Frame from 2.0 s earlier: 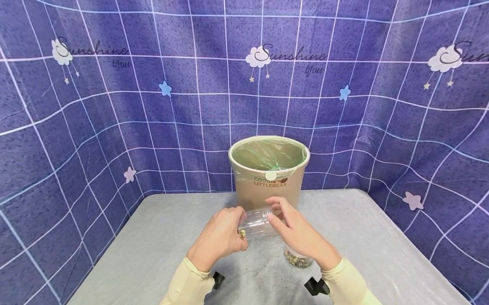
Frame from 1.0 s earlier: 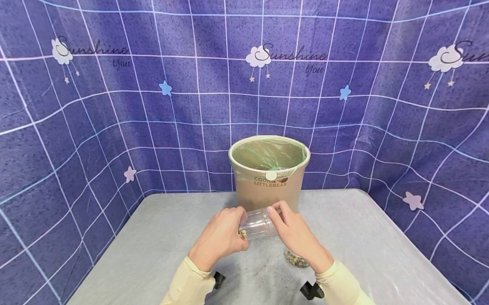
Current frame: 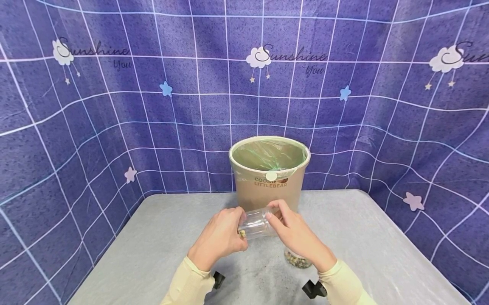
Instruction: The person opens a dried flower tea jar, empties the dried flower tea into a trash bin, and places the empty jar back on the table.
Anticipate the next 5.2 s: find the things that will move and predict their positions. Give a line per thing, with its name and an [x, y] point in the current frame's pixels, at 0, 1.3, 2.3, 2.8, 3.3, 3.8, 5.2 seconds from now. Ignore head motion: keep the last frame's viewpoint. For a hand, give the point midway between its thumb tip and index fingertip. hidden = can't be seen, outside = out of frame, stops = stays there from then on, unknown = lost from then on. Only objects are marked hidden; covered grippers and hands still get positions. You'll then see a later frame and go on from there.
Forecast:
clear plastic jar of dried flower tea: [254, 224] [254, 223] [254, 224] [247, 219] [238, 213] [228, 208] [227, 206]
clear round jar lid: [271, 219] [269, 218] [271, 218] [273, 216] [272, 219] [270, 227] [257, 258]
left hand: [237, 232] [236, 232] [236, 233] [231, 228] [223, 222] [214, 217] [212, 216]
right hand: [262, 212] [262, 217] [265, 218] [266, 216] [266, 219] [262, 229] [251, 260]

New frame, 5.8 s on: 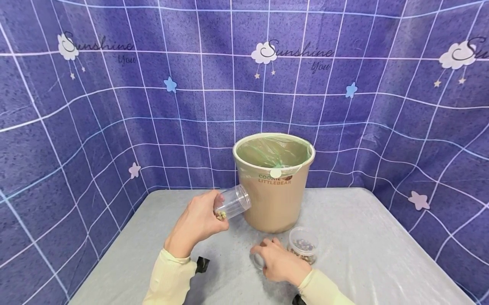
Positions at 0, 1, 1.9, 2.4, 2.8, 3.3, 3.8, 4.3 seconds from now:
right hand: [254, 263] [253, 264] [250, 255] [253, 247] [260, 233] [269, 218] [280, 201] [290, 189]

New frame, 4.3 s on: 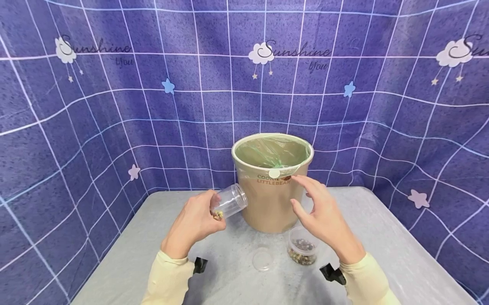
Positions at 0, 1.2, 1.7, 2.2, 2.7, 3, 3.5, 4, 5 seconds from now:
clear plastic jar of dried flower tea: [228, 202] [228, 203] [229, 203] [229, 203] [228, 201] [228, 198] [230, 180] [233, 157] [244, 137]
left hand: [213, 213] [213, 213] [213, 214] [213, 214] [214, 211] [214, 208] [215, 191] [218, 168] [228, 146]
right hand: [288, 189] [286, 170] stops

